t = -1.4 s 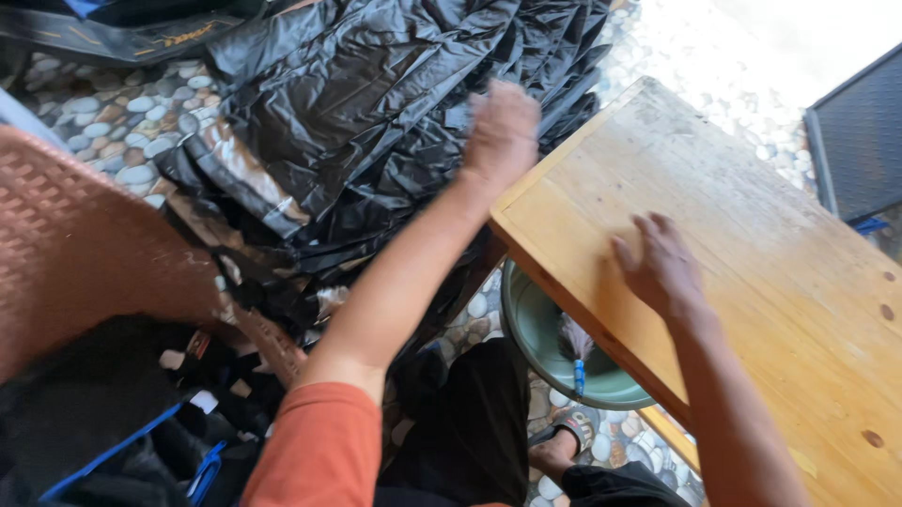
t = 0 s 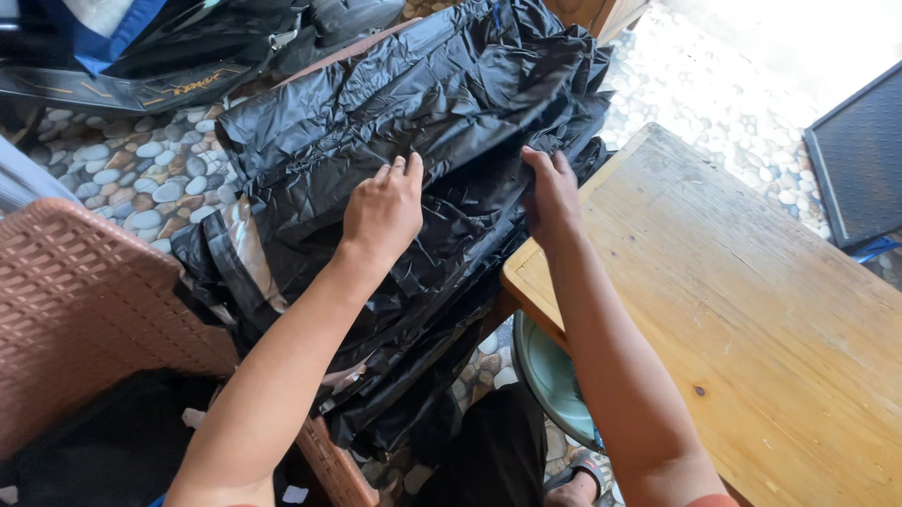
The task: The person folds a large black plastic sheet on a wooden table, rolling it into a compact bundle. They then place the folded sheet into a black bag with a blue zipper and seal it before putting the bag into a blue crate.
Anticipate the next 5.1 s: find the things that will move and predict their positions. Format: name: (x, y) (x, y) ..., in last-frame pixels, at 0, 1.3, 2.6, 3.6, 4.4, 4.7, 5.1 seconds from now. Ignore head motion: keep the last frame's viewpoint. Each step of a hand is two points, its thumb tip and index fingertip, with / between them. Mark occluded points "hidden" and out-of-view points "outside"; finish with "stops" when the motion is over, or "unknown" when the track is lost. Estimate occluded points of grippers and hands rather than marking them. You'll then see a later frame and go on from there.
black plastic sheet with silver stripe: (416, 134) (824, 366) outside outside stops
brown feather duster with blue handle: (594, 406) (594, 406) (594, 406) hidden outside (857, 409) outside
left hand: (409, 185)/(415, 157) (757, 380)/(806, 375) (695, 483)/(773, 393) (703, 435)/(762, 386) (785, 324)/(793, 310) (780, 381)/(781, 339) (778, 382)/(794, 338)
right hand: (520, 144)/(531, 147) (872, 431)/(854, 441) outside (586, 415)/(588, 413) outside outside/(857, 497) outside

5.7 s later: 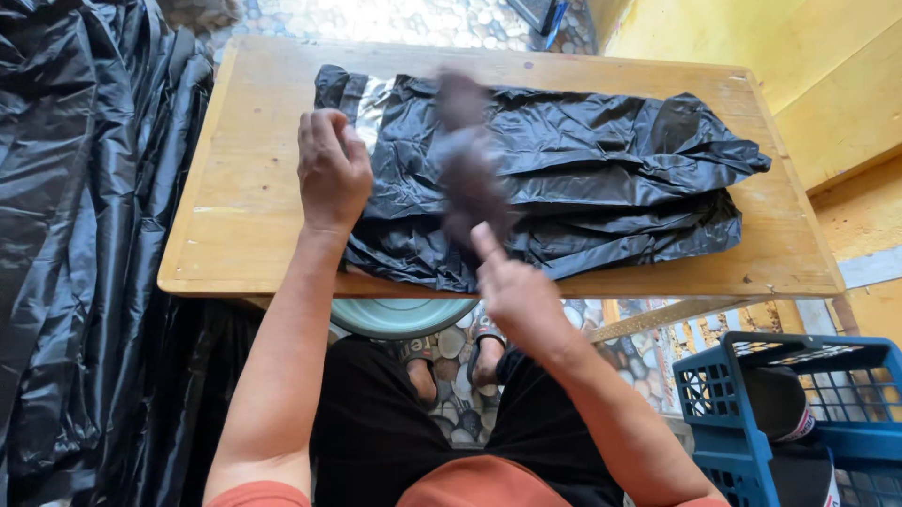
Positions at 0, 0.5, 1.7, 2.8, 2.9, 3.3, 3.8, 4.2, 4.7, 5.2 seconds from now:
black plastic sheet with silver stripe: (536, 180) (536, 180) (536, 180) (536, 180) (536, 180) (514, 172) (510, 155) (507, 164) stops
brown feather duster with blue handle: (469, 176) (484, 184) (459, 374) hidden hidden hidden hidden hidden hidden hidden
left hand: (349, 130)/(345, 124) (422, 159)/(402, 124) (436, 204)/(434, 166) (469, 300)/(477, 217) (471, 306)/(487, 221) (476, 292)/(475, 225) (443, 175)/(450, 162) (426, 181)/(430, 192) (428, 160)/(410, 167) (389, 268)/(404, 156)
right hand: (485, 277)/(474, 226) (558, 295)/(541, 247) (556, 418)/(540, 392) (493, 356)/(493, 349) (553, 313)/(567, 283) (646, 263)/(615, 193) (712, 238)/(655, 181) (740, 212)/(690, 180) (695, 210)/(711, 221) (696, 202)/(700, 202)

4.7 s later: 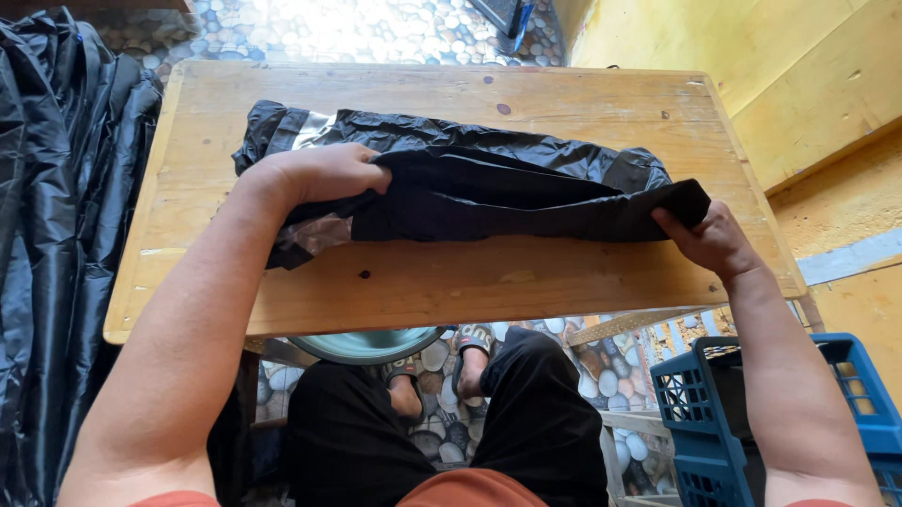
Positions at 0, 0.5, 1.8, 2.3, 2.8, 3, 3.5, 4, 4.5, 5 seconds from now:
black plastic sheet with silver stripe: (465, 180) (464, 185) (484, 165) (497, 170) (487, 178) (454, 177) (460, 171) (474, 167) stops
left hand: (384, 186)/(367, 193) (351, 299)/(359, 183) (369, 144)/(366, 154) (376, 167)/(369, 167) (377, 143)/(365, 158) (363, 116)/(349, 134) (309, 108)/(293, 110) (454, 166)/(425, 122) (451, 169)/(421, 132) (453, 170)/(421, 134)
right hand: (661, 216)/(677, 226) (661, 209)/(666, 207) (636, 170)/(647, 189) (538, 152)/(543, 111) (454, 182)/(464, 139) (450, 184)/(459, 144) (449, 184)/(459, 145) (451, 186)/(461, 147) (507, 167)/(518, 136) (582, 157)/(603, 136)

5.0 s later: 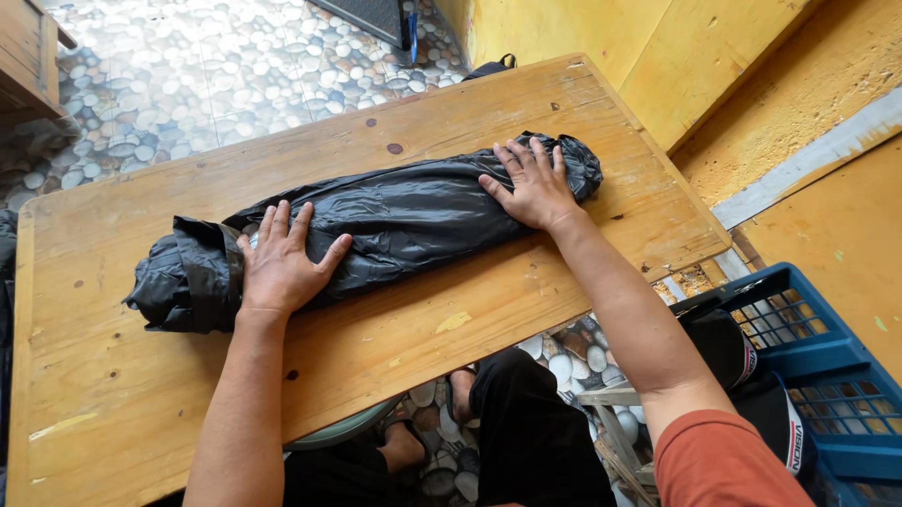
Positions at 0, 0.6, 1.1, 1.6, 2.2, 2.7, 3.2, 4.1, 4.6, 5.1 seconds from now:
black plastic sheet with silver stripe: (374, 225) (384, 224) (384, 224) (380, 223) (383, 224) (386, 223) (377, 221) (383, 218) (393, 220) (393, 221)
left hand: (351, 237)/(310, 206) (310, 231)/(273, 206) (278, 200)/(251, 222) (270, 209)/(246, 232) (274, 214)/(257, 216) (268, 212)/(256, 218) (269, 208)/(255, 215) (268, 209)/(255, 216) (243, 207)/(238, 217) (200, 250)/(164, 281)
right hand: (480, 179)/(496, 150) (480, 179)/(494, 150) (481, 180)/(495, 152) (478, 179)/(495, 154) (489, 165)/(485, 146) (337, 215)/(337, 184) (494, 87)/(458, 68) (455, 140)/(459, 116) (267, 253)/(264, 214) (265, 252)/(264, 214)

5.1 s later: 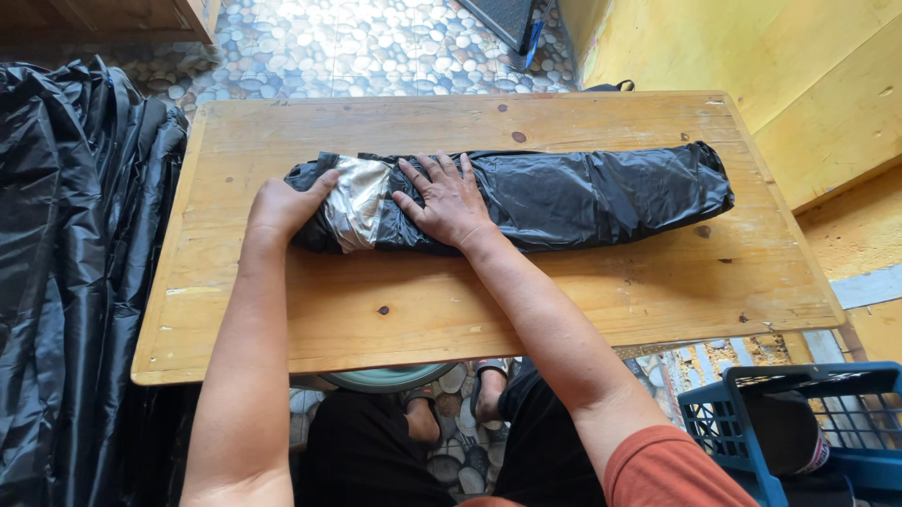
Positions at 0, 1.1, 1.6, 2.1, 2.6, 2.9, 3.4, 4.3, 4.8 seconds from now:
black plastic sheet with silver stripe: (510, 200) (509, 198) (528, 200) (547, 199) (550, 196) (548, 198) (547, 199) (566, 199) (574, 199)
left hand: (344, 178)/(299, 197) (327, 178)/(297, 174) (368, 201)/(340, 180) (381, 226)/(384, 184) (393, 219)/(392, 189) (398, 233)/(371, 160) (382, 197)/(367, 206) (467, 200)/(436, 172) (453, 235)/(438, 182)
right hand: (394, 195)/(399, 163) (360, 185)/(384, 167) (368, 197)/(383, 166) (410, 191)/(412, 145) (380, 191)/(384, 168) (385, 196)/(385, 164) (383, 202)/(387, 171) (420, 160)/(423, 161) (445, 164)/(447, 162)

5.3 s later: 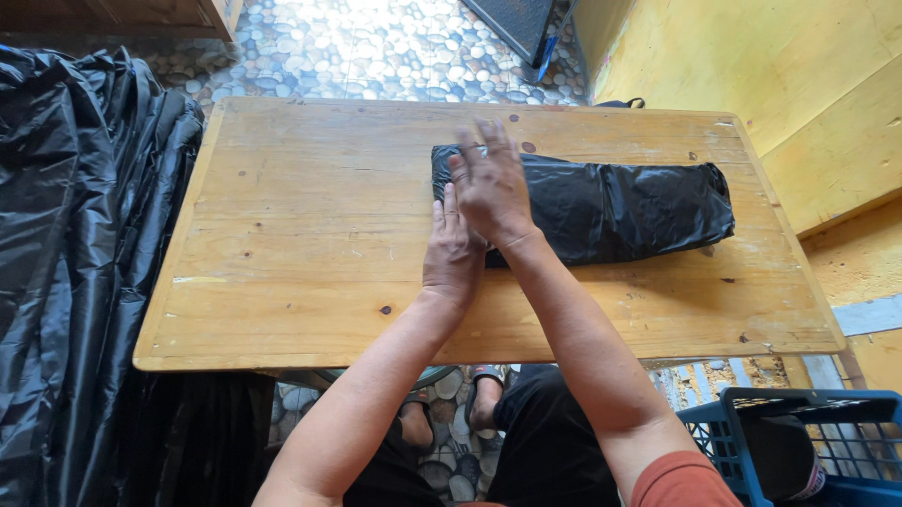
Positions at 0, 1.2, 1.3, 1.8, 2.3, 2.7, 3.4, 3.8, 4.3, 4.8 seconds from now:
black plastic sheet with silver stripe: (582, 208) (576, 210) (579, 208) (571, 212) (569, 211) (568, 210) (557, 210) (540, 210) stops
left hand: (477, 229)/(479, 191) (525, 178)/(485, 157) (522, 187)/(490, 166) (521, 203)/(490, 173) stops
right hand: (455, 156)/(462, 129) (484, 178)/(485, 151) (519, 166)/(514, 143) (550, 199)/(564, 178) (653, 194)/(650, 183) (671, 208)/(693, 209) (652, 195)/(686, 192) (649, 206)/(659, 181) (647, 191)/(644, 194) (606, 204)/(650, 203)

